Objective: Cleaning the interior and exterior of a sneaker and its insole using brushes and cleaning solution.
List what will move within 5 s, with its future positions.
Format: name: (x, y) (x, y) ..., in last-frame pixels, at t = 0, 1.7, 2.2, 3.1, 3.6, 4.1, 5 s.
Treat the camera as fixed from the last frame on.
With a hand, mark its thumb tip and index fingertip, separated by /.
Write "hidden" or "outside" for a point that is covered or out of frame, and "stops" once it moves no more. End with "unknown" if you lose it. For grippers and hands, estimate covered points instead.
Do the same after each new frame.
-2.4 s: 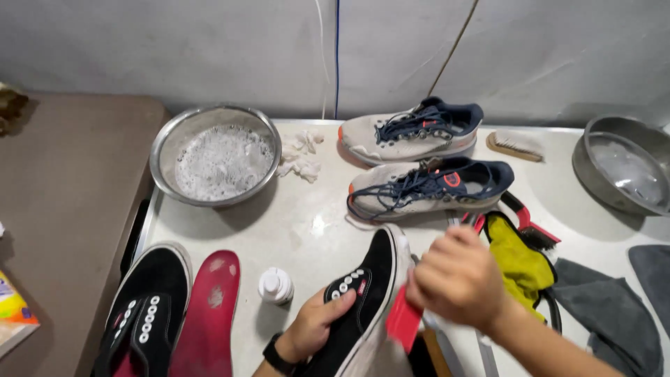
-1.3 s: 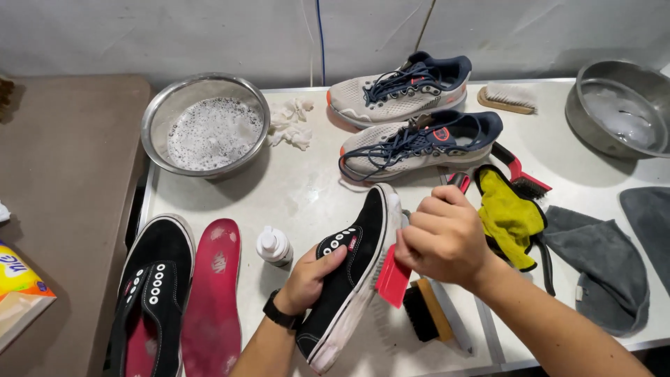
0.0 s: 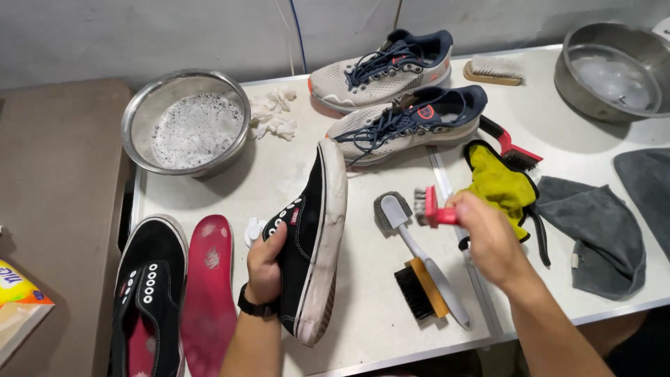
black sneaker with white sole: (311, 241) (316, 234) (321, 225) (320, 237) (330, 244) (324, 272) (314, 301)
red brush with black grip: (452, 215) (394, 253) (394, 253) (394, 253) (394, 253) (427, 243) (366, 259)
left hand: (280, 219)/(302, 217) (299, 210)/(314, 221) (301, 211)/(317, 219) (304, 217)/(322, 226) (313, 230)/(332, 227) (300, 255)/(321, 244) (308, 259)/(315, 277)

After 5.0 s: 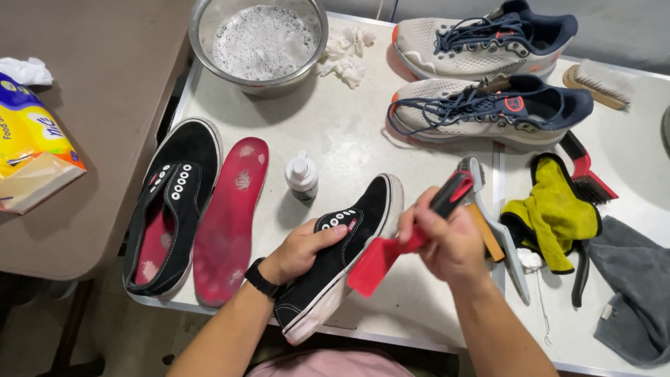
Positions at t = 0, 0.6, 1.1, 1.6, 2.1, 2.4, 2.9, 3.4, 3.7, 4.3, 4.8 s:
red brush with black grip: (412, 237) (435, 205) (434, 203) (424, 217) (408, 244) (411, 233) (419, 230) (420, 222) (397, 251) (430, 229) (437, 234)
left hand: (347, 217)/(349, 237) (355, 224)/(355, 245) (355, 232)/(355, 254) (353, 227)/(353, 249) (352, 229)/(352, 251) (352, 235)/(354, 252) (355, 237)/(361, 252) (353, 237)/(367, 242) (353, 239)/(368, 244) (353, 237)/(366, 245) (356, 238)/(361, 250)
right hand: (437, 195)/(433, 200) (446, 179)/(443, 188) (454, 172)/(449, 179) (448, 172)/(446, 181) (429, 205)/(425, 214) (437, 200)/(434, 206) (442, 187)/(438, 194) (439, 188)/(440, 199) (432, 225)/(432, 230) (452, 217)/(450, 224) (462, 219)/(458, 227)

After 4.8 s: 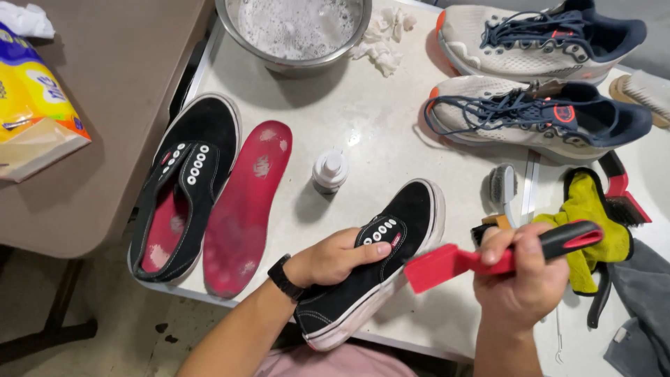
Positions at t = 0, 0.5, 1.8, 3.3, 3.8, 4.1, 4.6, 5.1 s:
black sneaker with white sole: (373, 265) (371, 263) (372, 264) (375, 263) (373, 260) (366, 254) (363, 251) (363, 248)
red brush with black grip: (496, 260) (501, 259) (503, 251) (468, 229) (468, 192) (471, 194) (468, 200) (467, 201)
left hand: (386, 243)/(387, 255) (386, 245)/(382, 260) (388, 249)/(375, 260) (389, 252)/(381, 262) (387, 251)/(371, 261) (370, 239)/(364, 247) (364, 234)/(368, 240) (362, 234)/(371, 232)
right hand: (512, 239)/(505, 247) (513, 244)/(507, 249) (516, 229)/(510, 238) (489, 183)/(487, 197) (490, 152)/(488, 167) (496, 154)/(488, 164) (501, 158)/(494, 177) (507, 167)/(495, 180)

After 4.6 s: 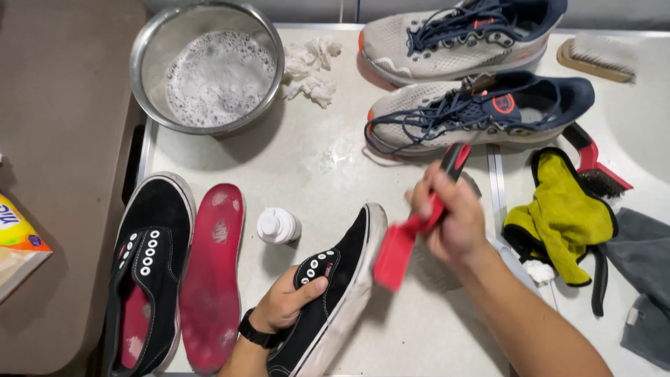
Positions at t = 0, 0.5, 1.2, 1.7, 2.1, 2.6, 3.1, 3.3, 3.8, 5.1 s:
black sneaker with white sole: (330, 295) (329, 292) (330, 292) (328, 297) (326, 302) (325, 298) (319, 284) (319, 287) (334, 303) (335, 321)
red brush with black grip: (423, 220) (423, 221) (403, 282) (395, 312) (407, 276) (467, 315) (427, 297) stops
yellow and grey cloth: (560, 215) (560, 215) (560, 215) (560, 215) (560, 215) (560, 215) (560, 215) (560, 215) (609, 231) (576, 204)
left hand: (326, 278)/(335, 281) (324, 279)/(337, 272) (321, 278)/(332, 275) (320, 277)/(332, 271) (322, 277)/(335, 269) (318, 275)/(330, 269) (310, 267)/(321, 257) (312, 266)/(324, 257) (323, 289)/(333, 286) (327, 302)/(336, 267)
right hand: (434, 179)/(434, 198) (442, 187)/(436, 201) (435, 240)/(428, 243) (414, 291)/(410, 292) (424, 260)/(421, 261) (508, 343)/(492, 324) (473, 349)/(484, 314) (555, 270)/(564, 223) outside outside

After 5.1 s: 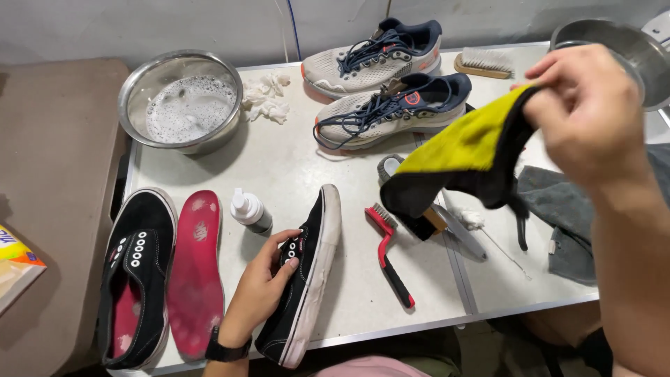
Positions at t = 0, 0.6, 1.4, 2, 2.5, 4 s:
yellow and grey cloth: (468, 152) (472, 190) (460, 189) (478, 162) (440, 181) (425, 161)
crumpled white tissue: (266, 109) (266, 109) (266, 109) (266, 109) (266, 109) (302, 116)
left hand: (294, 259)/(299, 233) (283, 259)/(280, 227) (288, 259)/(287, 238) (290, 263)/(290, 227) (289, 258)/(286, 239) (282, 254)/(288, 260)
right hand: (548, 90)/(532, 82) (494, 189)/(528, 136) (471, 187)/(474, 172) (505, 157)/(512, 134) (440, 173)/(450, 158) (308, 112)/(311, 112)

